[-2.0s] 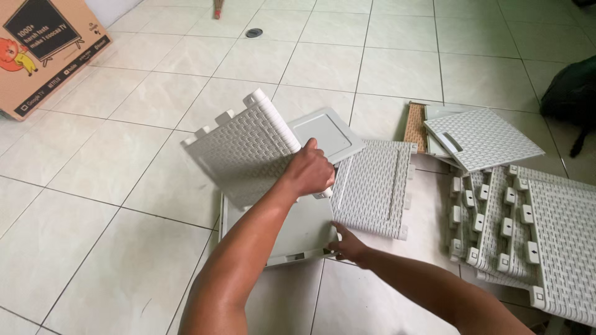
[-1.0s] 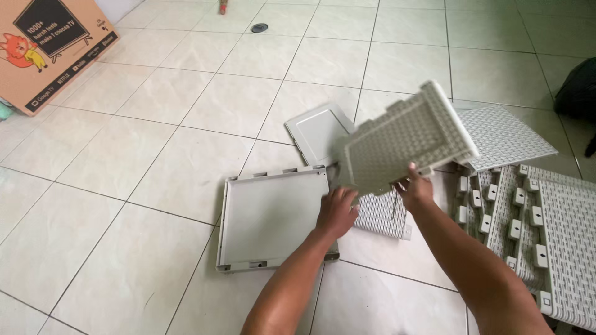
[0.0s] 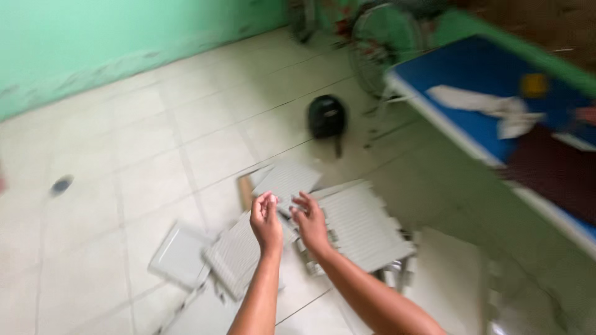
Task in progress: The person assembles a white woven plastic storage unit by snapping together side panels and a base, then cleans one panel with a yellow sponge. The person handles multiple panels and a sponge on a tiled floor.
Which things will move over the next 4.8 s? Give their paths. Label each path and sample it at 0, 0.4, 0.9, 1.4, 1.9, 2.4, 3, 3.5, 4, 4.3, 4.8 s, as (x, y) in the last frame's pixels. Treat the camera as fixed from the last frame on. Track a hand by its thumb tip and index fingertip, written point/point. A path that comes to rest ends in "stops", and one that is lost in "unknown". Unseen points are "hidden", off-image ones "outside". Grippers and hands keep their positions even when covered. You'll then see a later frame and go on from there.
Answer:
yellow sponge: (534, 86) (534, 86) (534, 86) (534, 86) (534, 86) (534, 86) (534, 86) (401, 152) (259, 230) (255, 244) (282, 230)
left hand: (272, 198)/(271, 194) (281, 223)/(281, 216) (272, 218)/(272, 209) (249, 207)/(249, 198) (249, 219)/(251, 210) (259, 223)/(259, 212) (264, 240)/(264, 228) (251, 246)/(252, 233) (276, 230)/(272, 214) (271, 226)/(278, 217) (295, 228)/(301, 219)
right hand: (294, 210)/(301, 193) (302, 232)/(305, 215) (305, 212)/(310, 195) (348, 185)/(352, 173) (360, 204)/(362, 195) (338, 210)/(339, 201) (332, 200)/(335, 188) (390, 167)/(398, 152) (285, 236)/(288, 233) (282, 242)/(296, 216) (301, 232)/(306, 211)

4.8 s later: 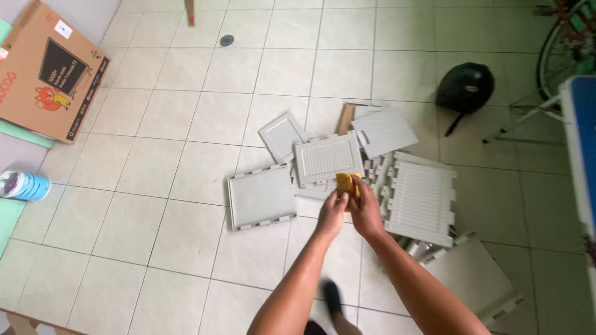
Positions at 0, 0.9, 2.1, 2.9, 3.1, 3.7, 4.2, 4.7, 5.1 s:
smooth white plastic base panel: (262, 197) (301, 180) (328, 206) (332, 198) (335, 200) (339, 182) (318, 152) (310, 155) (310, 137)
yellow sponge: (348, 184) (346, 191) (298, 147) (318, 153) (341, 184) (366, 151) (259, 209) (278, 240) (271, 240)
left hand: (344, 195)/(346, 189) (254, 184)/(240, 182) (291, 181)/(286, 155) (291, 187)/(283, 156) (291, 187)/(283, 157) (282, 167)/(275, 156) (253, 153)/(255, 149) (254, 157)/(255, 154) (251, 149)/(252, 141)
right hand: (350, 198)/(354, 179) (357, 192)/(355, 174) (313, 145)/(311, 137) (327, 149)/(329, 144) (362, 163)/(365, 163) (374, 141)/(387, 131) (278, 210)/(272, 200) (313, 215)/(312, 210) (306, 217)/(294, 214)

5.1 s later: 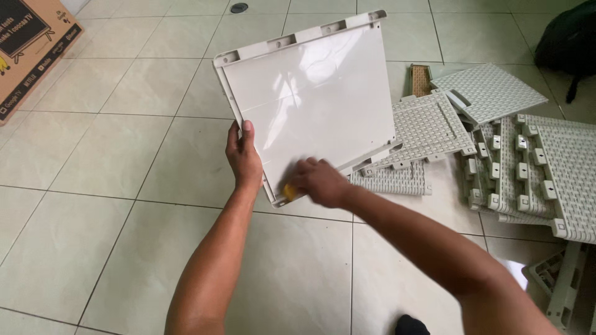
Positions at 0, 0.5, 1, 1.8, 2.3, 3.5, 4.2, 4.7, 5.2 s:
smooth white plastic base panel: (310, 107) (323, 127) (319, 129) (289, 107) (285, 93) (338, 126) (265, 154) (278, 167) (252, 179)
yellow sponge: (292, 190) (390, 134) (391, 154) (364, 178) (357, 154) (308, 76) (287, 89) (351, 96) (333, 162)
left hand: (248, 122)/(248, 115) (257, 124)/(253, 114) (256, 124)/(249, 111) (227, 124)/(231, 118) (218, 134)/(228, 127) (275, 132)/(269, 123) (281, 145)/(256, 128) (287, 169)/(274, 146) (304, 161)/(300, 139)
right hand: (304, 193)/(292, 190) (396, 138)/(390, 135) (390, 161)/(386, 157) (368, 170)/(372, 175) (363, 153)/(364, 155) (313, 94)/(326, 67) (298, 99)/(291, 88) (356, 111)/(352, 111) (338, 147)/(337, 147)

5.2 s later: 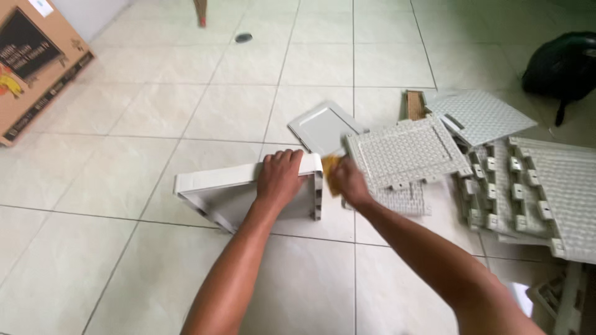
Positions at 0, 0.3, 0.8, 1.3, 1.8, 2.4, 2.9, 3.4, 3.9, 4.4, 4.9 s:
smooth white plastic base panel: (253, 191) (250, 172) (279, 158) (277, 158) (282, 163) (298, 181) (300, 148) (323, 141) (307, 173) (283, 174) (304, 159)
yellow sponge: (332, 173) (323, 158) (302, 136) (387, 152) (383, 139) (308, 120) (333, 164) (314, 149) (383, 154) (296, 170) (292, 157)
left hand: (303, 172)/(300, 151) (287, 158)/(288, 142) (269, 151)/(263, 135) (249, 152)/(241, 137) (253, 142)/(238, 134) (289, 131)/(277, 108) (250, 131)/(236, 129) (300, 162)/(295, 139) (275, 184)/(272, 164) (282, 192)/(281, 174) (274, 189)/(263, 171)
right hand: (336, 158)/(335, 159) (330, 150)/(330, 144) (303, 148)/(309, 130) (386, 141)/(390, 146) (382, 136)/(389, 130) (310, 120)/(318, 95) (332, 166)/(326, 148) (315, 161)/(313, 144) (397, 145)/(394, 138) (303, 170)/(303, 156) (299, 166)/(301, 154)

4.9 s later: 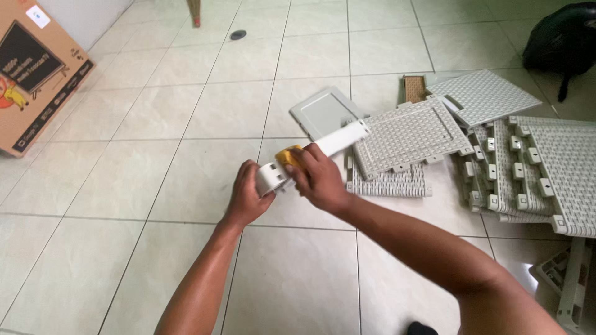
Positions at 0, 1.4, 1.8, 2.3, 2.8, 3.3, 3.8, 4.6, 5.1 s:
smooth white plastic base panel: (303, 158) (303, 181) (291, 174) (296, 170) (300, 177) (297, 169) (303, 176) (299, 168) (292, 170)
yellow sponge: (291, 157) (277, 149) (283, 158) (292, 141) (286, 141) (300, 136) (321, 131) (279, 179) (299, 204)
left hand: (275, 189)/(262, 171) (256, 140)/(266, 138) (262, 139)/(268, 148) (249, 140)/(263, 140) (267, 143)/(276, 149) (256, 139)/(266, 144) (257, 148)/(269, 156) (246, 144)/(254, 141) (238, 142)/(243, 142)
right hand: (297, 165)/(299, 153) (283, 147)/(283, 146) (289, 159)/(287, 153) (294, 150)/(295, 140) (287, 148)/(295, 146) (306, 139)/(309, 141) (318, 129)/(321, 119) (289, 177)/(283, 174) (298, 208)/(305, 202)

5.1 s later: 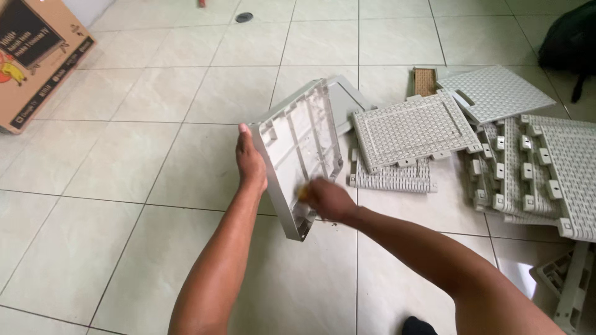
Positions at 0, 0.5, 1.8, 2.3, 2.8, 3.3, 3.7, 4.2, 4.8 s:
smooth white plastic base panel: (298, 158) (305, 155) (297, 153) (295, 151) (307, 163) stops
yellow sponge: (304, 194) (299, 159) hidden (301, 202) (329, 128) (281, 161) (325, 131) (318, 140) (322, 165)
left hand: (244, 127)/(249, 127) (251, 123)/(255, 121) (238, 131)/(249, 127) (233, 134)/(245, 130) (244, 129)/(265, 134) (245, 124)/(265, 132) stops
right hand: (303, 198)/(311, 192) (305, 168)/(303, 163) (293, 226)/(293, 226) (308, 205)/(306, 201) (331, 134)/(338, 122) (301, 163)/(290, 156) (329, 129)/(329, 123) (318, 150)/(318, 141) (327, 164)/(332, 155)

